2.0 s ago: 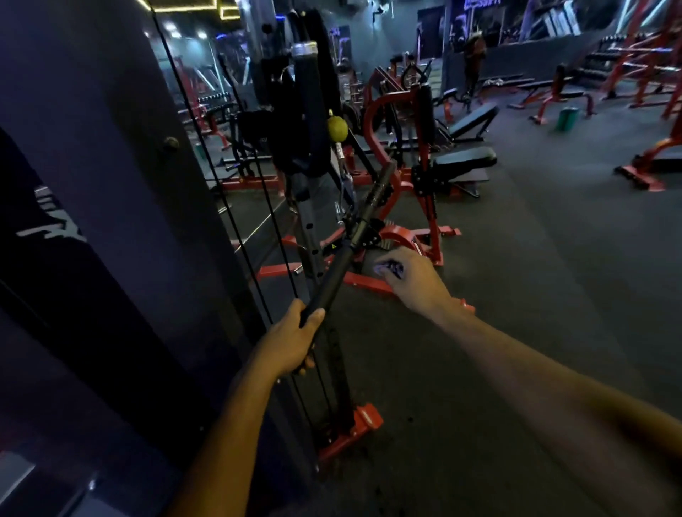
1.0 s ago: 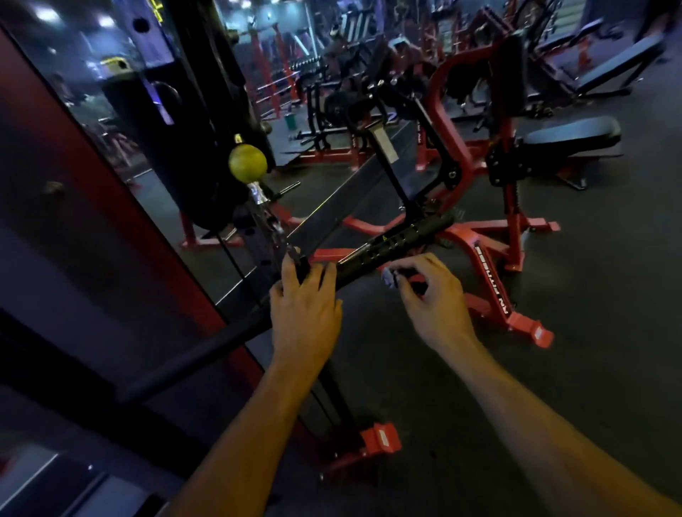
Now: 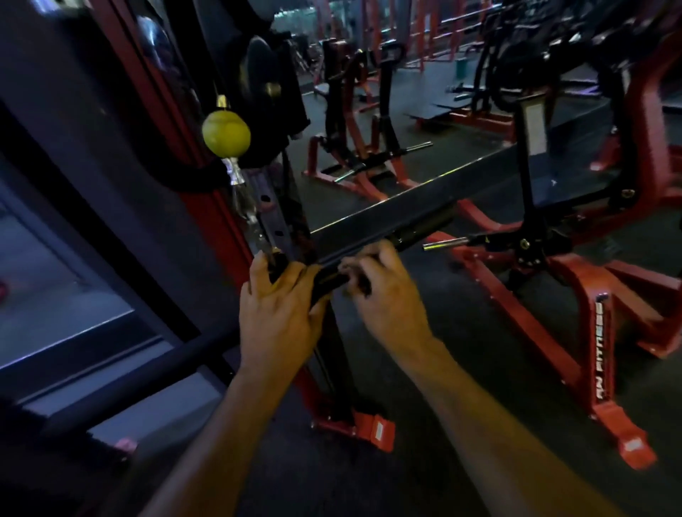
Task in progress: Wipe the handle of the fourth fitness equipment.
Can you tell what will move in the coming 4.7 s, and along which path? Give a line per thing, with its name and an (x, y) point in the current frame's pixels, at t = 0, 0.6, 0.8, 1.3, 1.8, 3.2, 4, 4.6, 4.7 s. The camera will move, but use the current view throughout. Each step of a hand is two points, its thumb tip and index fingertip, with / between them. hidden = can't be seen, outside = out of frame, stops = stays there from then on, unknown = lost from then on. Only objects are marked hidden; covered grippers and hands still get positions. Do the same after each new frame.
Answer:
black straight cable bar: (286, 301) (322, 293) (328, 294) (323, 293) (307, 294) (309, 293) (300, 287) (287, 289) (286, 290)
crumpled grey wiping cloth: (352, 277) (373, 273) (446, 231) (388, 262) (389, 246) (356, 265) (342, 270) (317, 266) (342, 255)
left hand: (318, 295)/(308, 271) (356, 296)/(348, 269) (372, 295)/(356, 267) (355, 299)/(346, 269) (305, 314)/(285, 307) (273, 338)/(271, 297) (264, 335)/(267, 295) (260, 342)/(255, 287) (258, 340)/(252, 288)
right hand: (353, 278)/(350, 266) (370, 277)/(365, 261) (440, 234)/(436, 224) (387, 268)/(379, 254) (386, 246)/(379, 234) (357, 264)/(348, 250) (340, 269)/(331, 259) (320, 275)/(309, 265) (348, 255)/(339, 251)

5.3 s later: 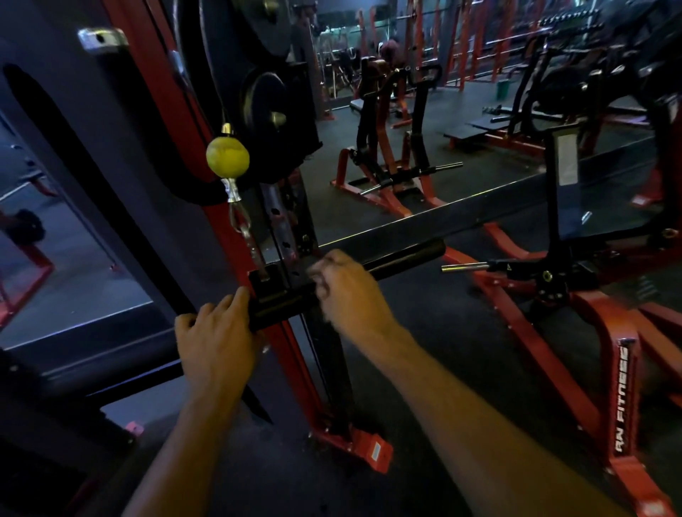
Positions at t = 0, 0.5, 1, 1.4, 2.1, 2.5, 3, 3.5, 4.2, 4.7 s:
black straight cable bar: (273, 307) (285, 307) (285, 306) (244, 311) (235, 323) (282, 314) (335, 324) (341, 318) (337, 306) (326, 297)
crumpled grey wiping cloth: (318, 279) (323, 280) (419, 265) (371, 373) (328, 465) (331, 413) outside outside (276, 313) (366, 500)
left hand: (251, 338)/(243, 306) (271, 325)/(261, 282) (261, 323)/(260, 296) (318, 358)/(320, 347) (282, 396)/(292, 383) (306, 422)/(299, 398) outside outside (379, 515)/(346, 485) (377, 507)/(301, 506)
right hand: (321, 279)/(313, 272) (333, 285)/(323, 269) (424, 259)/(416, 256) (372, 371)/(362, 366) (332, 476)/(318, 462) (335, 426)/(317, 407) outside outside (296, 310)/(274, 305) (361, 469)/(336, 499)

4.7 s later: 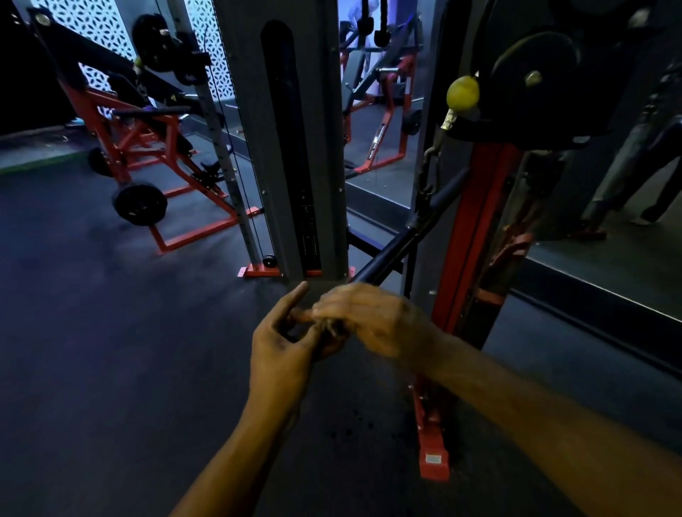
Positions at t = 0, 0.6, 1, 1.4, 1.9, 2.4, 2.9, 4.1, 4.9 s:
black straight cable bar: (419, 223) (423, 227) (425, 230) (427, 225) (426, 225) (427, 226) (422, 224) (435, 228) (432, 223)
crumpled grey wiping cloth: (328, 323) (343, 273) (411, 226) (339, 277) (407, 223) (349, 267) (379, 253) (351, 304) (433, 244)
left hand: (325, 324)/(308, 283) (303, 318)/(311, 298) (307, 320)/(321, 304) (314, 316)/(333, 306) (317, 318)/(334, 306) (318, 324)/(343, 321) (331, 322)/(339, 295) (321, 330)/(347, 319) (356, 319)/(377, 278)
right hand: (341, 312)/(321, 304) (351, 294)/(340, 274) (433, 237)/(420, 223) (350, 295)/(342, 278) (428, 232)/(422, 218) (375, 278)/(358, 260) (391, 264)/(385, 244) (341, 322)/(336, 304) (434, 255)/(434, 253)

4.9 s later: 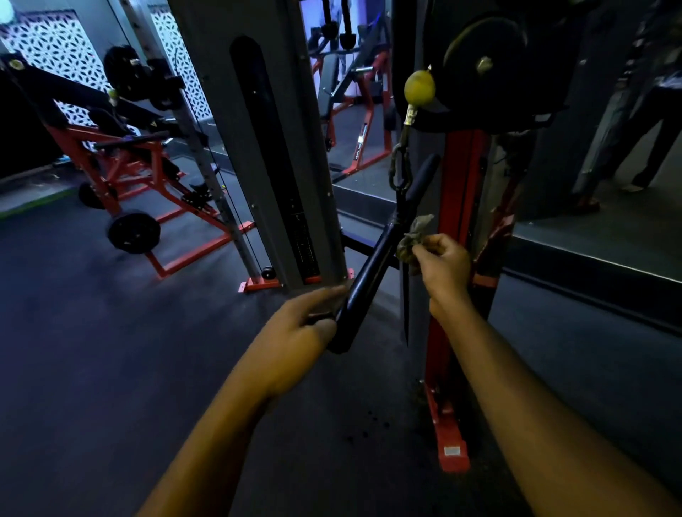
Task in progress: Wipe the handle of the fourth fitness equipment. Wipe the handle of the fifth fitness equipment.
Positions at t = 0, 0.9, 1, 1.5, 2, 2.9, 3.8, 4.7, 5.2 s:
black straight cable bar: (400, 220) (410, 222) (413, 224) (393, 211) (398, 223) (396, 227) hidden hidden hidden
crumpled grey wiping cloth: (412, 239) (403, 295) (402, 302) (396, 338) (376, 236) (302, 333) (108, 373) outside outside
left hand: (337, 323)/(354, 280) (380, 327)/(368, 293) (383, 324)/(371, 290) (381, 317)/(360, 284) (318, 309)/(304, 288) (262, 319)/(258, 289) (107, 388)/(100, 366) outside outside
right hand: (415, 249)/(415, 247) (409, 260)/(382, 259) (410, 279)/(379, 278) (396, 346)/(381, 342) (382, 235)/(378, 237) (312, 317)/(293, 323) (120, 333)/(95, 332) outside outside

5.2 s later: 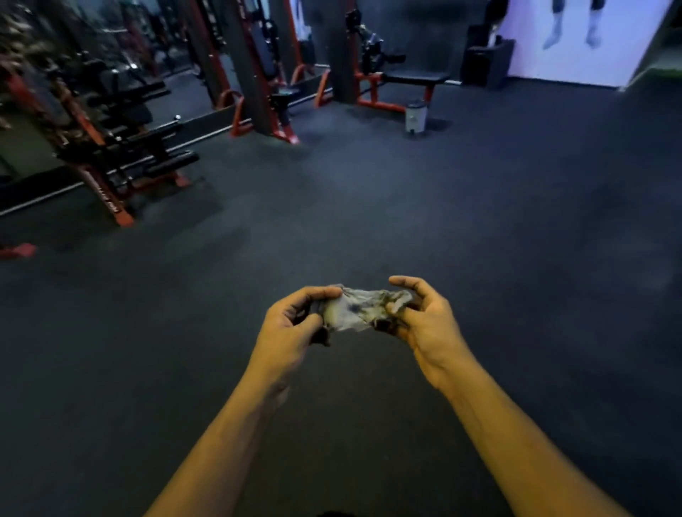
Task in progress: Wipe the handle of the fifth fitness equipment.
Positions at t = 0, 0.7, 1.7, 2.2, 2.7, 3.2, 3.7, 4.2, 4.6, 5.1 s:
crumpled grey wiping cloth: (358, 309) (295, 187) (202, 129) (174, 108) (146, 97) (124, 84) (136, 77) (146, 67) (137, 61) (137, 77)
left hand: (321, 322)/(342, 299) (288, 179)/(290, 177) (198, 135)/(191, 123) (164, 109)/(167, 104) (145, 96)/(141, 90) (127, 85)/(121, 76) (136, 77)/(133, 71) (134, 74)/(134, 72) (120, 55)/(120, 54) (118, 64)/(120, 63)
right hand: (389, 306)/(386, 286) (287, 172)/(294, 165) (210, 135)/(202, 125) (178, 103)/(175, 107) (148, 97)/(148, 98) (123, 81)/(122, 83) (138, 74)/(136, 74) (147, 66)/(147, 66) (138, 61)/(138, 61) (141, 77)/(136, 78)

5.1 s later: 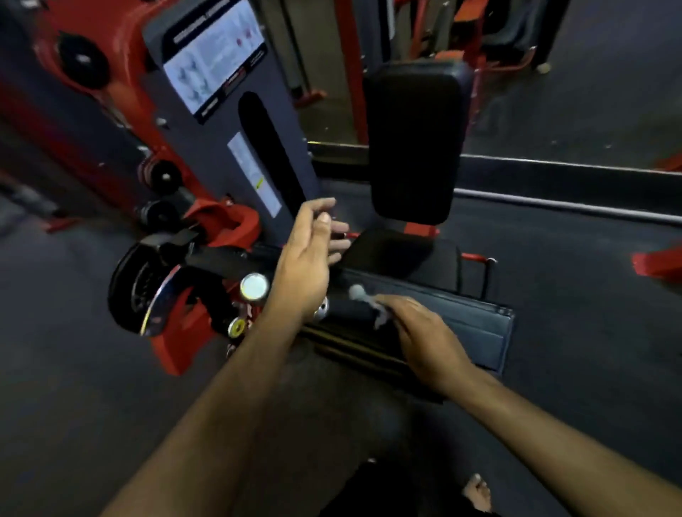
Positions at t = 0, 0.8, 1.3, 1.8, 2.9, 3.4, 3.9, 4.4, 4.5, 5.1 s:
crumpled grey wiping cloth: (370, 304) (378, 314) (339, 305) (326, 292) (384, 286) (383, 300) (326, 291) (312, 287) (310, 289) hidden
left hand: (321, 213)/(338, 205) (286, 245)/(297, 238) (263, 260)/(274, 246) (263, 260)/(271, 245) (258, 259)/(267, 244) (256, 258)/(262, 240) (259, 256)/(261, 239) (262, 254)/(264, 241) (263, 253)/(265, 239) (266, 248)/(263, 234)
right hand: (388, 317)/(368, 299) (400, 315)/(381, 314) (375, 307)/(340, 292) (326, 290)/(299, 291) (383, 292)/(378, 295) (393, 298)/(380, 300) (329, 296)/(319, 314) (303, 281)/(291, 299) (303, 289)/(292, 312) (313, 285)/(291, 296)

